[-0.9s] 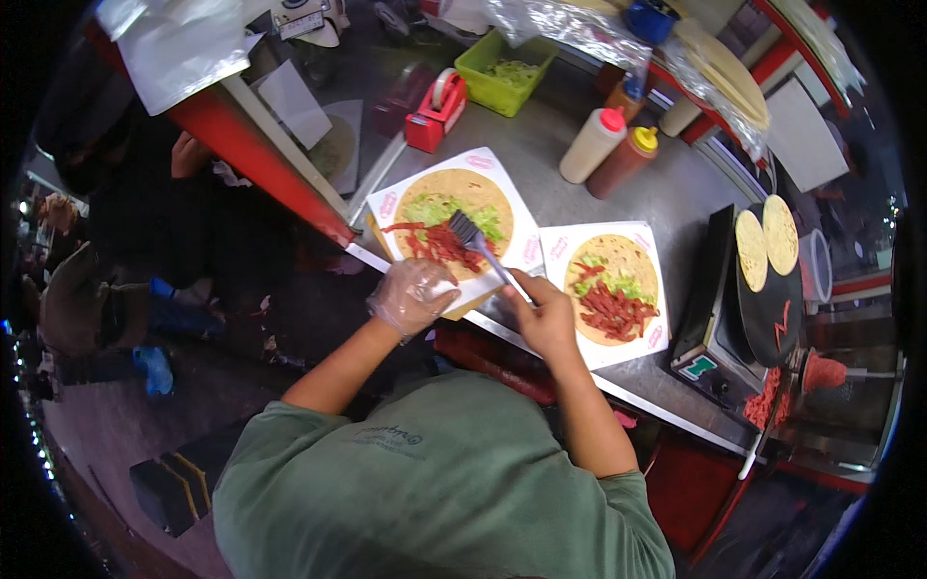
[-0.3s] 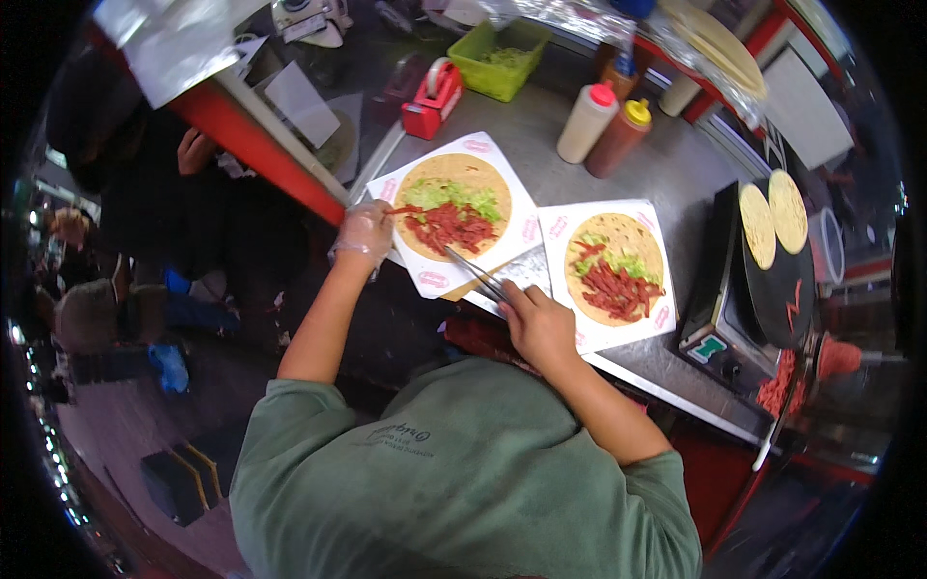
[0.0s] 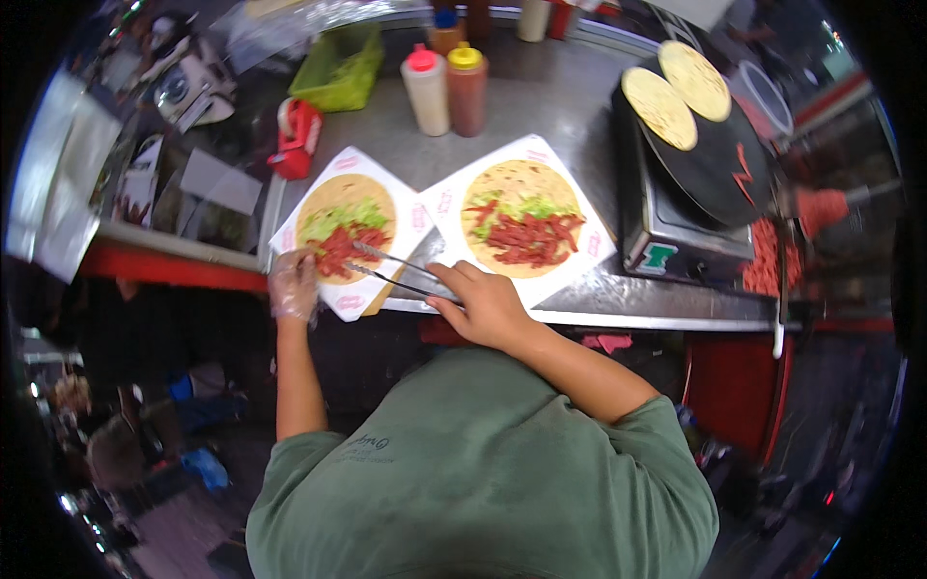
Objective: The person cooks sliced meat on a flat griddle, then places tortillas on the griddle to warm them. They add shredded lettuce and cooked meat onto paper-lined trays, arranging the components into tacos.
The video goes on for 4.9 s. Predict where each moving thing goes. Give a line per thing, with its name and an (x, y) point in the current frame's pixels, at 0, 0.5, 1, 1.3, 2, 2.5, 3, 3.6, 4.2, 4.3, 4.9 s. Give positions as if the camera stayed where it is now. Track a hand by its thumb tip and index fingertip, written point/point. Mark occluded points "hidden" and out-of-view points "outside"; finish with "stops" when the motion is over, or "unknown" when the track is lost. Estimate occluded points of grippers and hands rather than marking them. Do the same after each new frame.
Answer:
metal tongs: (406, 275) (679, 314) (697, 434) (760, 376) (753, 220) (737, 207) (706, 181) (764, 163) (705, 95) (728, 97) (719, 165)
plain round tortilla: (659, 109) (659, 109) (659, 109) (659, 109) (659, 109) (659, 109) (673, 114) (678, 122) stops
left hand: (307, 255)/(306, 252) (492, 203)/(493, 190) (582, 430)/(593, 427) (570, 404)/(586, 398) (489, 347)/(506, 335) (502, 342)/(514, 330) (544, 357)/(559, 343) (481, 324)/(490, 311) (482, 317)/(487, 302) (491, 317)/(496, 298) (468, 323)/(485, 307)
right hand: (438, 302)/(440, 270) (657, 330)/(674, 308) (668, 439)/(680, 437) (729, 404)/(753, 400) (758, 226)/(757, 242) (749, 214)/(746, 231) (715, 200)/(719, 189) (757, 168)/(753, 185) (709, 97)/(714, 103) (715, 107)/(719, 113) (716, 193)/(724, 185)

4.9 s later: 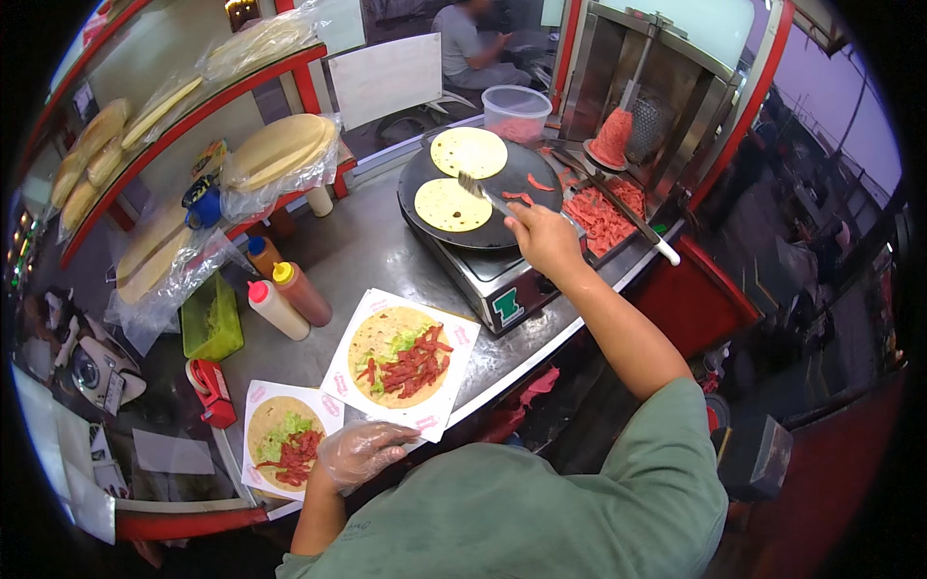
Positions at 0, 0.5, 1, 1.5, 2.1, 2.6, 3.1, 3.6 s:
metal tongs: (495, 203) (506, 203) (642, 374) (542, 213) (537, 128) (505, 123) (511, 133) (592, 208)
plain round tortilla: (453, 204) (453, 204) (453, 204) (453, 204) (453, 204) (453, 204) (425, 194) (433, 188)
plain round tortilla: (468, 152) (468, 152) (468, 152) (468, 152) (468, 152) (477, 145) (494, 147) (494, 147)
left hand: (407, 454)/(413, 436) (424, 453)/(430, 436) (440, 417)/(448, 408) (505, 428)/(515, 407) (458, 447)/(454, 440) (468, 291)/(463, 280) (427, 197)/(416, 198) (569, 388)/(566, 371)
right hand: (508, 224)/(513, 211) (521, 227)/(525, 215) (637, 373)/(645, 371) (568, 228)/(558, 208) (538, 136)/(541, 144) (520, 138)/(515, 127) (530, 148)/(528, 137) (569, 253)/(577, 239)

